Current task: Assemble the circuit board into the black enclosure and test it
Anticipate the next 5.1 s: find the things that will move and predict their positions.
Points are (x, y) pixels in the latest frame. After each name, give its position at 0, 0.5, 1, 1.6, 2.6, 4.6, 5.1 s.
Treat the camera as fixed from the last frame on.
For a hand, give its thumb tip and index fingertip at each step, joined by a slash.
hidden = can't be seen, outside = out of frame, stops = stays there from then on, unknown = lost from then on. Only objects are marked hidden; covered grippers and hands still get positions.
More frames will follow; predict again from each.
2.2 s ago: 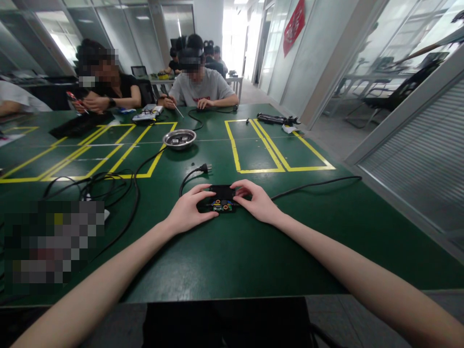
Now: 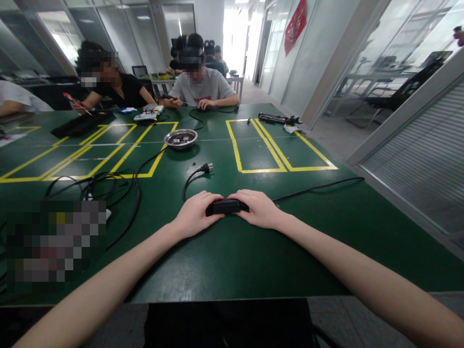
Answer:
black enclosure lid: (226, 204) (227, 206) (228, 207) (226, 207) (276, 156) (317, 162) hidden
black enclosure base: (226, 211) (227, 211) (228, 213) (228, 213) (274, 161) (305, 171) (304, 167)
left hand: (222, 214)/(223, 203) (223, 214)/(223, 205) (227, 218)/(225, 203) (225, 214)/(221, 204) (217, 208)/(224, 193) (222, 216)/(225, 213) (222, 216)/(225, 214)
right hand: (234, 210)/(227, 203) (229, 215)/(223, 205) (230, 214)/(222, 205) (229, 217)/(221, 202) (275, 164)/(278, 151) (319, 163)/(321, 159) (305, 166)/(310, 160)

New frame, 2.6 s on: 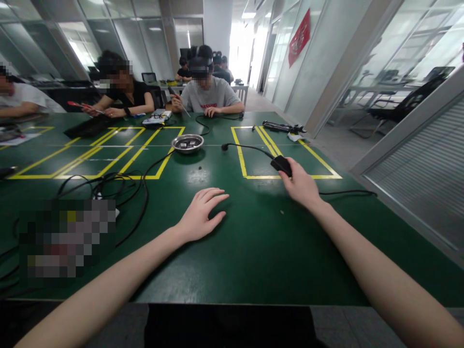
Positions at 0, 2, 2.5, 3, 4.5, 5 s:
green circuit board with power cord: hidden (312, 175) (313, 172) hidden (232, 220) (231, 216)
black enclosure lid: (281, 163) (322, 171) hidden hidden (231, 196) (231, 196)
black enclosure base: (280, 168) (310, 179) (308, 174) hidden (236, 232) (236, 232)
left hand: (222, 211)/(229, 197) (226, 220)/(230, 217) (227, 220)/(230, 218) (228, 221)/(230, 220) (229, 233)/(234, 201) (223, 219)/(226, 212)
right hand: (280, 171)/(283, 159) (324, 172)/(326, 167) (310, 174)/(314, 168) unknown

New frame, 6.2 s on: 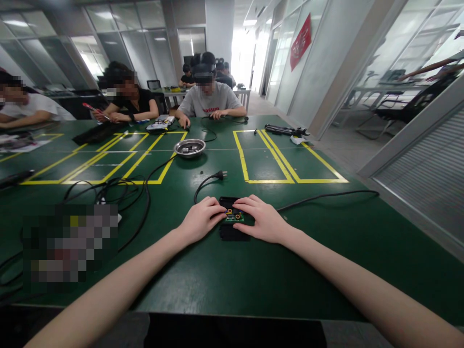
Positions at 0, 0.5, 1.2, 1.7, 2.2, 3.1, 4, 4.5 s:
green circuit board with power cord: (233, 217) (233, 214) (234, 229) (233, 224) stops
black enclosure lid: (229, 202) (229, 202) (229, 202) (229, 202) (229, 202) (229, 202) (237, 210) (236, 211)
left hand: (225, 214)/(226, 214) (222, 213)/(223, 212) (216, 228)/(213, 230) (215, 226)/(214, 226) (216, 226)/(212, 230) (219, 221)/(217, 225) (226, 229)/(232, 208) (226, 229)/(233, 204)
right hand: (233, 226)/(229, 209) (244, 220)/(243, 206) (250, 222)/(251, 226) (249, 218)/(251, 224) (248, 218)/(249, 224) (248, 214)/(250, 219) (247, 211)/(240, 200) (243, 215)/(240, 212)

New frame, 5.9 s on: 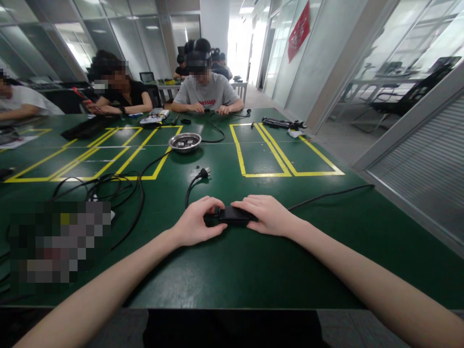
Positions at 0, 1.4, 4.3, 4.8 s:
black enclosure base: (234, 221) (230, 224) hidden (313, 175)
left hand: (223, 225)/(224, 212) (232, 224)/(228, 214) (224, 222)/(230, 216) (224, 222)/(231, 218)
right hand: (242, 222)/(232, 208) (235, 231)/(225, 213) unknown

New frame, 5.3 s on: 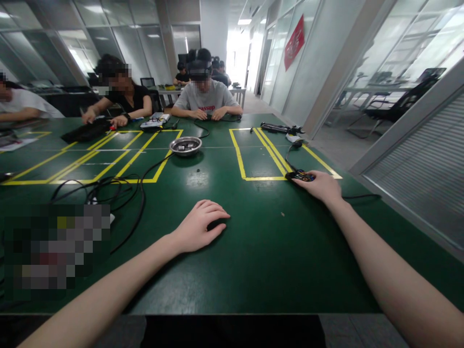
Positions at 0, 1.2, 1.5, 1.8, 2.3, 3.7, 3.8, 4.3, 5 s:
green circuit board with power cord: (304, 176) (240, 216) (236, 219) (231, 221) (229, 218) (228, 213) stops
black enclosure lid: hidden (231, 205) (231, 205) (231, 205) (231, 205) (231, 205) (231, 205) (226, 195) (228, 194)
black enclosure base: (296, 178) (235, 240) (235, 237) (235, 237) (235, 237) (232, 233) (232, 234) (233, 233) (232, 229)
left hand: (225, 226)/(231, 221) (232, 245)/(234, 211) (228, 235)/(232, 210) (225, 228)/(228, 217) (224, 225)/(229, 213) (218, 211)/(222, 210) stops
right hand: (289, 180)/(299, 179) (252, 216)/(251, 214) (247, 218)/(248, 220) (240, 221)/(241, 222) (238, 226)/(241, 221) (237, 227)/(234, 208) (236, 228)/(233, 210) (238, 227)/(231, 209) (235, 222)/(228, 206)

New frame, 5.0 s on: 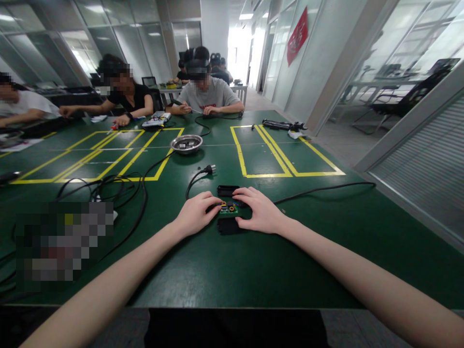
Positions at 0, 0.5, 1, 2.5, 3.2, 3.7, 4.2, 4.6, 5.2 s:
green circuit board with power cord: (228, 209) (229, 207) (232, 220) (229, 212) stops
black enclosure base: (232, 226) (232, 225) (232, 225) (229, 216) stops
left hand: (219, 206)/(222, 206) (219, 205)/(218, 207) (215, 220)/(216, 223) (212, 213)/(213, 215) (211, 212)/(210, 216) (212, 210)/(212, 212) (224, 221)/(224, 202) (223, 220)/(221, 205) (222, 219)/(222, 196)
right hand: (235, 219)/(229, 203) (246, 205)/(248, 206) (253, 215)/(254, 217) (248, 211)/(245, 212) (248, 213)/(246, 214) (245, 211)/(244, 215) (241, 200)/(233, 199) (242, 201)/(235, 193) (241, 205)/(234, 200)

